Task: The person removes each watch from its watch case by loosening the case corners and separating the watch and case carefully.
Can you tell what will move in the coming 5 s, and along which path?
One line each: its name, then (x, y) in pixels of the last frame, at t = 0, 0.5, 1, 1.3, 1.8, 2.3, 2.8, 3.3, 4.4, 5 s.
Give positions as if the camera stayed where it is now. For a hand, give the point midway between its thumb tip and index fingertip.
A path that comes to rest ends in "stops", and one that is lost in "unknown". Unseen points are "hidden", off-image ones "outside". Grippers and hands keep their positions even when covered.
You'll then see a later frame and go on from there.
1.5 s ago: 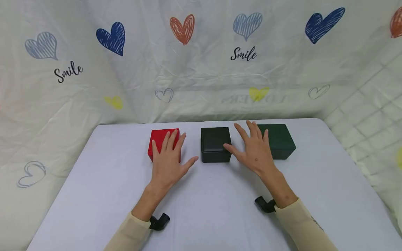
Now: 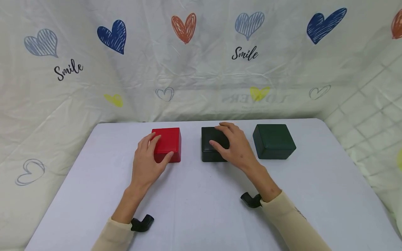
left hand: (171, 146) (165, 147) (163, 149) (163, 151) (162, 150) (161, 149) stops
right hand: (218, 136) (205, 139) (194, 143) (190, 143) (186, 143) (183, 143) (179, 142) (178, 143) (178, 141) (178, 140)

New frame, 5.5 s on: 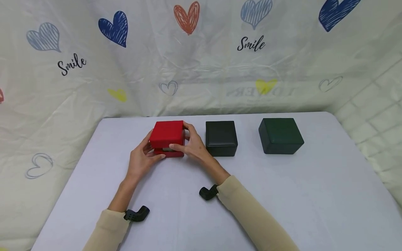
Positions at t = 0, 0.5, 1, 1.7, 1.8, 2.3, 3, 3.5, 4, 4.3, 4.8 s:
right hand: (181, 133) (181, 130) (182, 128) (182, 125) (182, 125) (181, 124) (179, 121) (179, 120) (181, 117) stops

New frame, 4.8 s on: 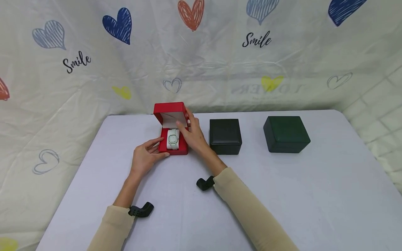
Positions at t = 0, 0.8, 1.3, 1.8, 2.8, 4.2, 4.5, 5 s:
right hand: (186, 116) (186, 120) (186, 122) (179, 132) (178, 139) stops

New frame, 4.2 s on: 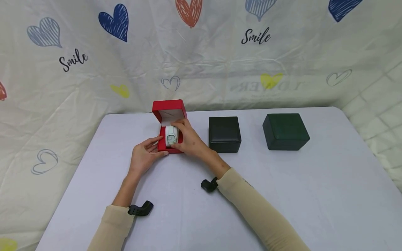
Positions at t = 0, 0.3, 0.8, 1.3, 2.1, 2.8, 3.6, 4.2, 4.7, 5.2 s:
left hand: (169, 145) (169, 145) (169, 144) (169, 144) (169, 144) (166, 144) (163, 134) (170, 135) stops

